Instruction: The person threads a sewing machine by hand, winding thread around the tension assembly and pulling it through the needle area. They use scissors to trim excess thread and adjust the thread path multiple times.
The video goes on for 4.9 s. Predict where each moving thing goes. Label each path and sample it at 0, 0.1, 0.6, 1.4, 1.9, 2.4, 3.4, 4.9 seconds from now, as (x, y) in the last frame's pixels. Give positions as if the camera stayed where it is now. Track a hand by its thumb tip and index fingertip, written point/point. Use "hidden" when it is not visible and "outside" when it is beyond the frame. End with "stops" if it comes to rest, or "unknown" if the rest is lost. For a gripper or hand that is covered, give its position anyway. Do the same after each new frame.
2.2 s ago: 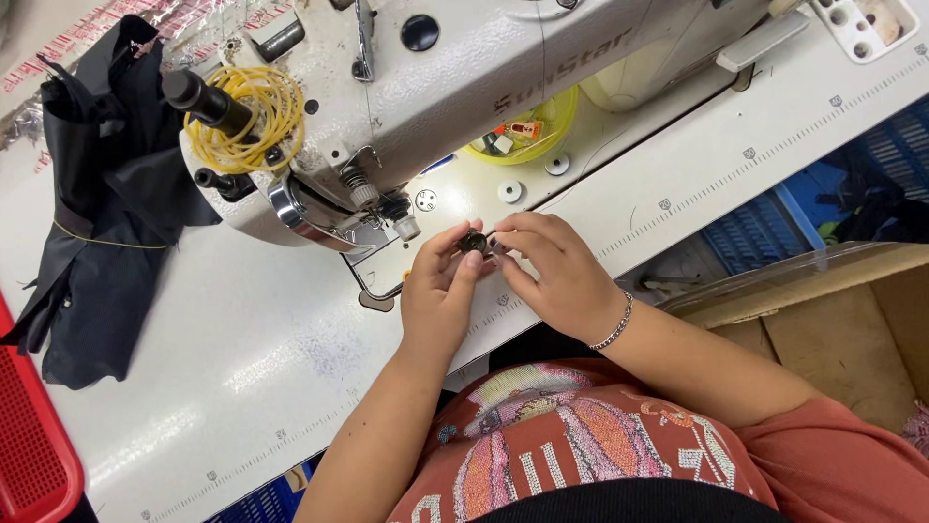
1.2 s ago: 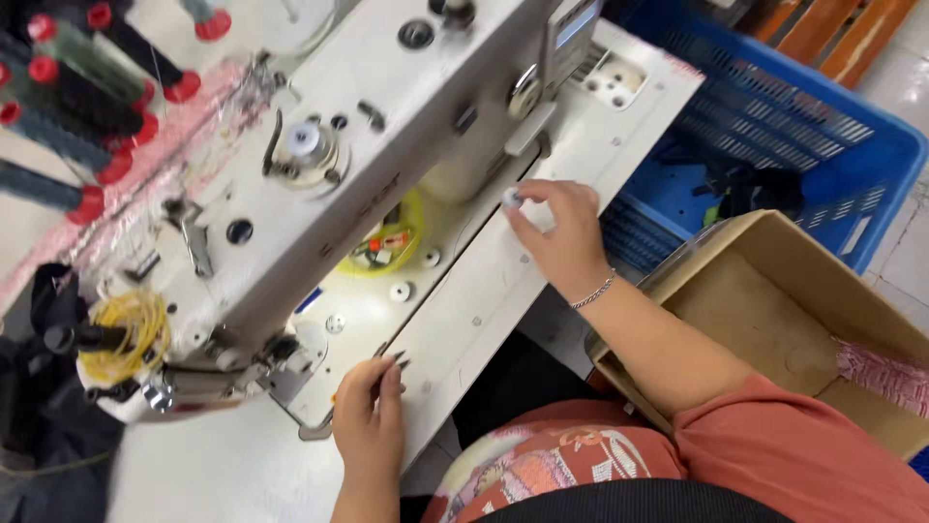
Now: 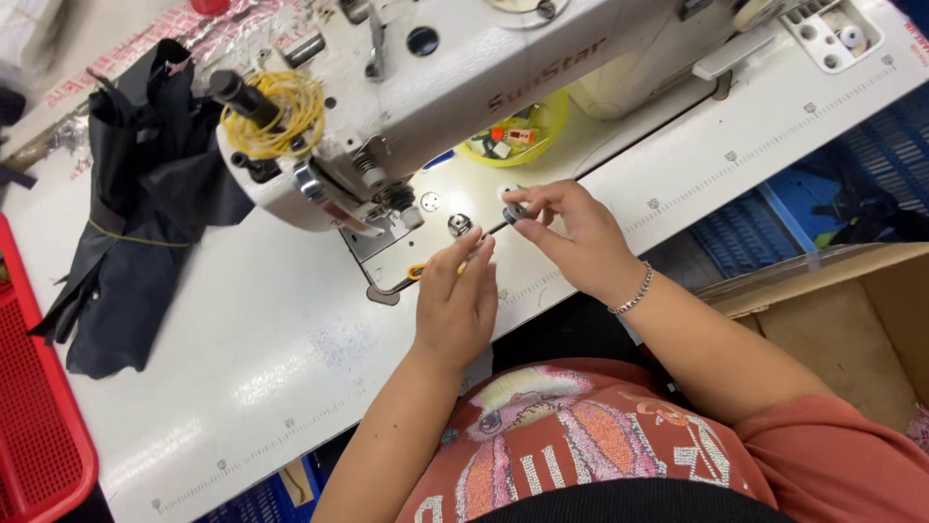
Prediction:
bobbin with blue thread: (514, 214) (502, 237) (497, 247) (510, 247) (504, 255) (503, 255) (510, 244) (517, 227)
left hand: (489, 267)/(493, 242) (485, 263)/(476, 226) (486, 258)/(485, 239) (475, 261)/(480, 260) (471, 260)/(475, 265) (471, 260)/(473, 264) (448, 256)/(452, 259) (506, 281)/(520, 267)
right hand: (518, 224)/(532, 211) (511, 244)/(521, 225) (505, 261)/(497, 240) (510, 260)/(500, 239) (505, 264)/(497, 245) (502, 265)/(496, 246) (511, 253)/(505, 238) (525, 213)/(512, 221)

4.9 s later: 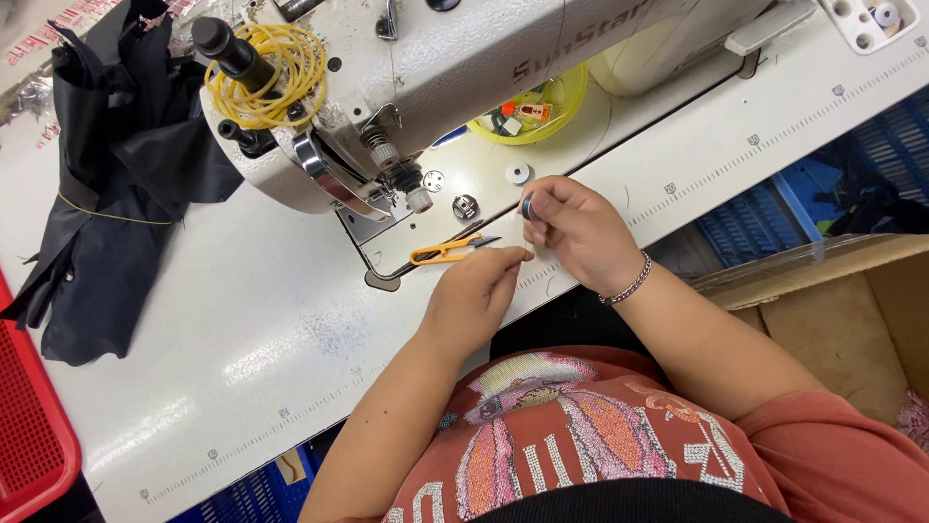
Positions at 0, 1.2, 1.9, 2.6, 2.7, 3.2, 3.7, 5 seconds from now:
bobbin with blue thread: (527, 208) hidden (508, 227) (558, 187) (559, 192) (553, 217) (550, 210) (547, 209)
orange thread snips: (453, 250) (453, 250) (453, 250) (473, 259) (475, 256) (514, 249) (535, 244) (526, 251)
left hand: (514, 264)/(529, 250) (478, 245)/(490, 234) (512, 253)/(524, 249) (475, 265)/(479, 239) (468, 266)/(477, 244) (514, 246)/(517, 206) (534, 229)/(544, 276) (530, 242)/(545, 245)
right hand: (536, 192)/(522, 200) (511, 222)/(487, 224) (512, 224)/(497, 224) (566, 192)/(554, 179) (567, 199)/(554, 183) (554, 226)/(546, 206) (548, 218)/(536, 202) (549, 212)/(539, 202)

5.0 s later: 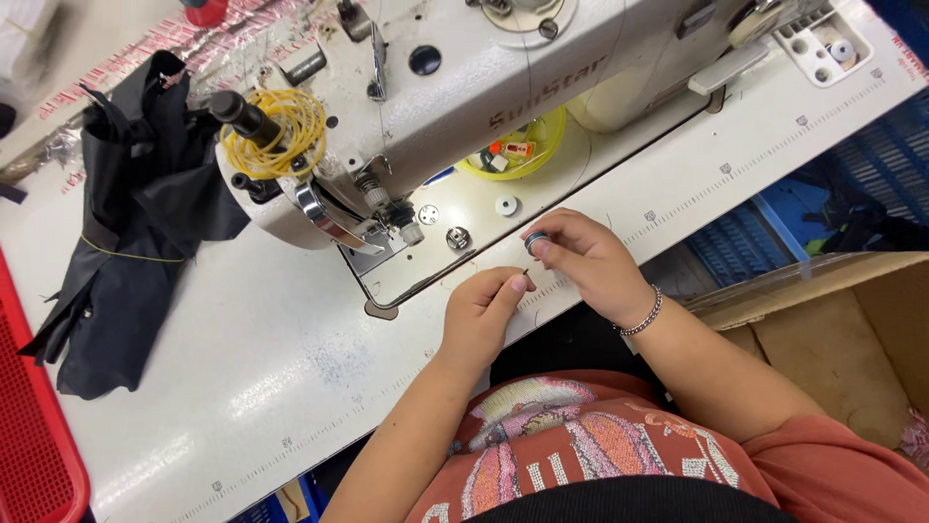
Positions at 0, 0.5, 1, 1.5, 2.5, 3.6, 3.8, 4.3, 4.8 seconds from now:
bobbin with blue thread: (536, 241) (537, 138) (528, 124) stops
silver bobbin with grey-green thread: (507, 205) (507, 205) (507, 205) (507, 205) (507, 205) (507, 205) (507, 205) (483, 237) (490, 232)
orange thread snips: (511, 283) (499, 290) (485, 298) (523, 272) (512, 246) (566, 182) (574, 168) stops
left hand: (519, 274)/(534, 276) (522, 284)/(528, 259) (500, 282)/(507, 258) (531, 272)/(523, 226) (506, 274)/(513, 245) (466, 241)/(470, 218) (466, 239)/(466, 213) (450, 249)/(449, 222) (467, 255)/(461, 227)
right hand: (536, 245)/(527, 236) (530, 142)/(538, 131) (514, 310)/(505, 263) (572, 332)/(559, 286) (556, 291)/(540, 264) (539, 229)/(542, 211) (511, 216)/(516, 190) (486, 253)/(487, 219) (496, 246)/(494, 217)

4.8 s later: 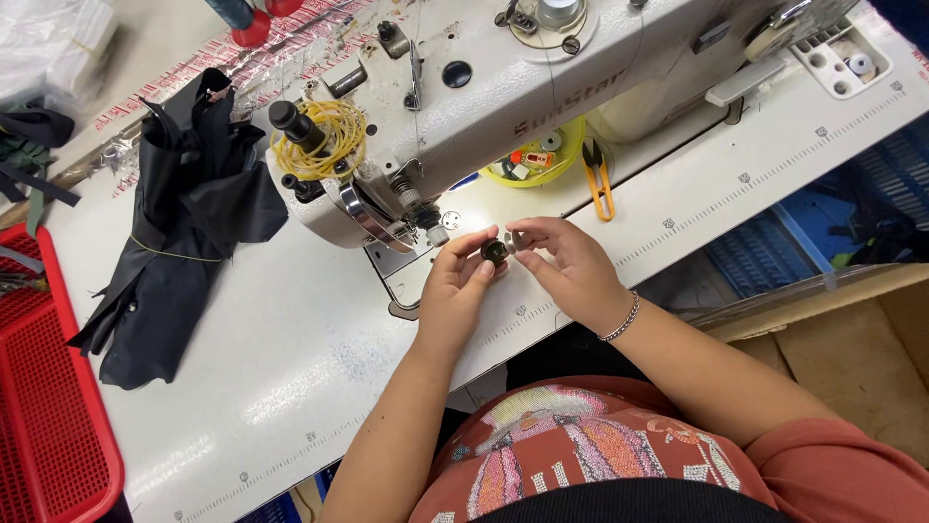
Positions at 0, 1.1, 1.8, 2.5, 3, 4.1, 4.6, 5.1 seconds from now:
metal bobbin case: (493, 251) (488, 247) (491, 226) (508, 209) stops
silver bobbin with grey-green thread: (514, 240) (513, 234) (540, 196) stops
left hand: (491, 262)/(486, 235) (483, 257)/(480, 231) (491, 248)/(501, 238) (498, 264)/(500, 240) (207, 329)/(206, 309) (424, 272)/(420, 278) (426, 287)/(427, 286) (374, 256)/(361, 221)
right hand: (519, 253)/(518, 226) (518, 243)/(511, 225) (528, 241)/(517, 223) (508, 254)/(495, 224) (504, 282)/(499, 266) (502, 288)/(496, 277) (423, 259)/(416, 256) (428, 258)/(423, 265)

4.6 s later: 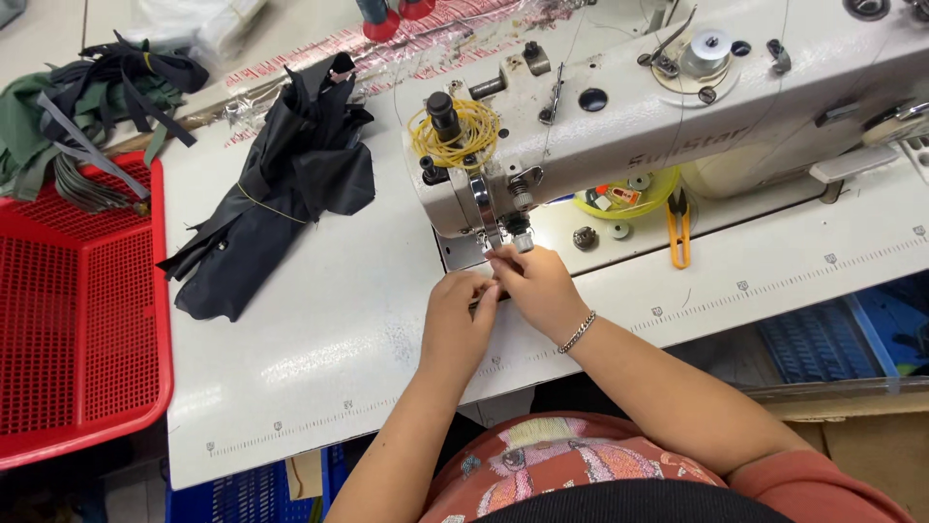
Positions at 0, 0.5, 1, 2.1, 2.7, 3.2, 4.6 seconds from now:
left hand: (494, 289)/(494, 289) (473, 245)/(470, 212) (468, 249)/(479, 239) (493, 270)/(481, 254) (485, 274)/(494, 264) (486, 280)/(495, 270) (494, 319)/(496, 303)
right hand: (493, 263)/(486, 259) (497, 263)/(491, 268) (498, 264)/(492, 270) (510, 278)/(503, 282) (615, 216)/(658, 193) (652, 230)/(630, 202) (570, 297)/(582, 254)

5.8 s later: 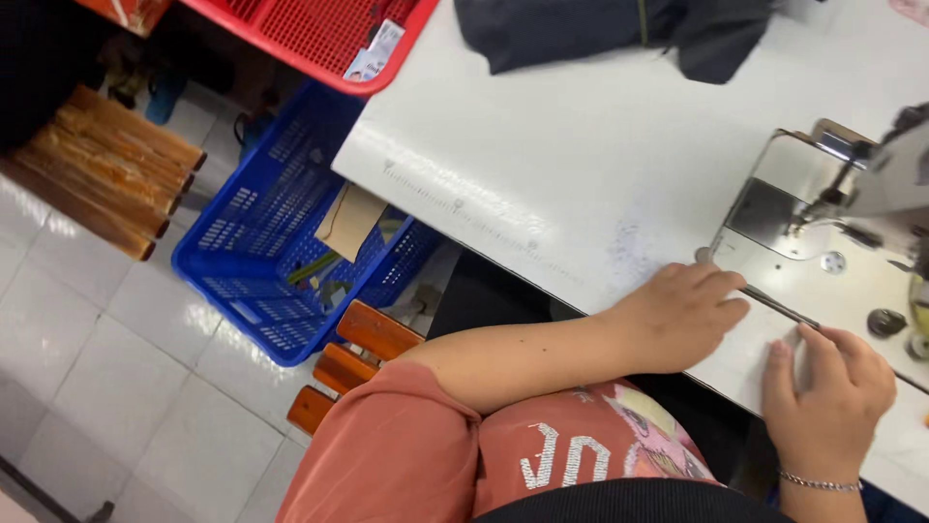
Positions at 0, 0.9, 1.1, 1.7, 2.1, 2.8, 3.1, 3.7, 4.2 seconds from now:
left hand: (713, 323)/(728, 314) (710, 296)/(741, 265) (709, 292)/(736, 265) (777, 287)/(794, 263) (745, 318)/(760, 304) (753, 308)/(755, 307) (771, 294)/(763, 300) (765, 280)/(774, 265) (746, 270)/(751, 271)
right hand: (784, 343)/(801, 331) (715, 286)/(727, 236) (708, 294)/(727, 262) (747, 351)/(771, 320) (807, 306)/(795, 303) (771, 331)/(765, 332) (792, 234)/(822, 249) (748, 311)/(740, 327) (763, 236)/(773, 258)

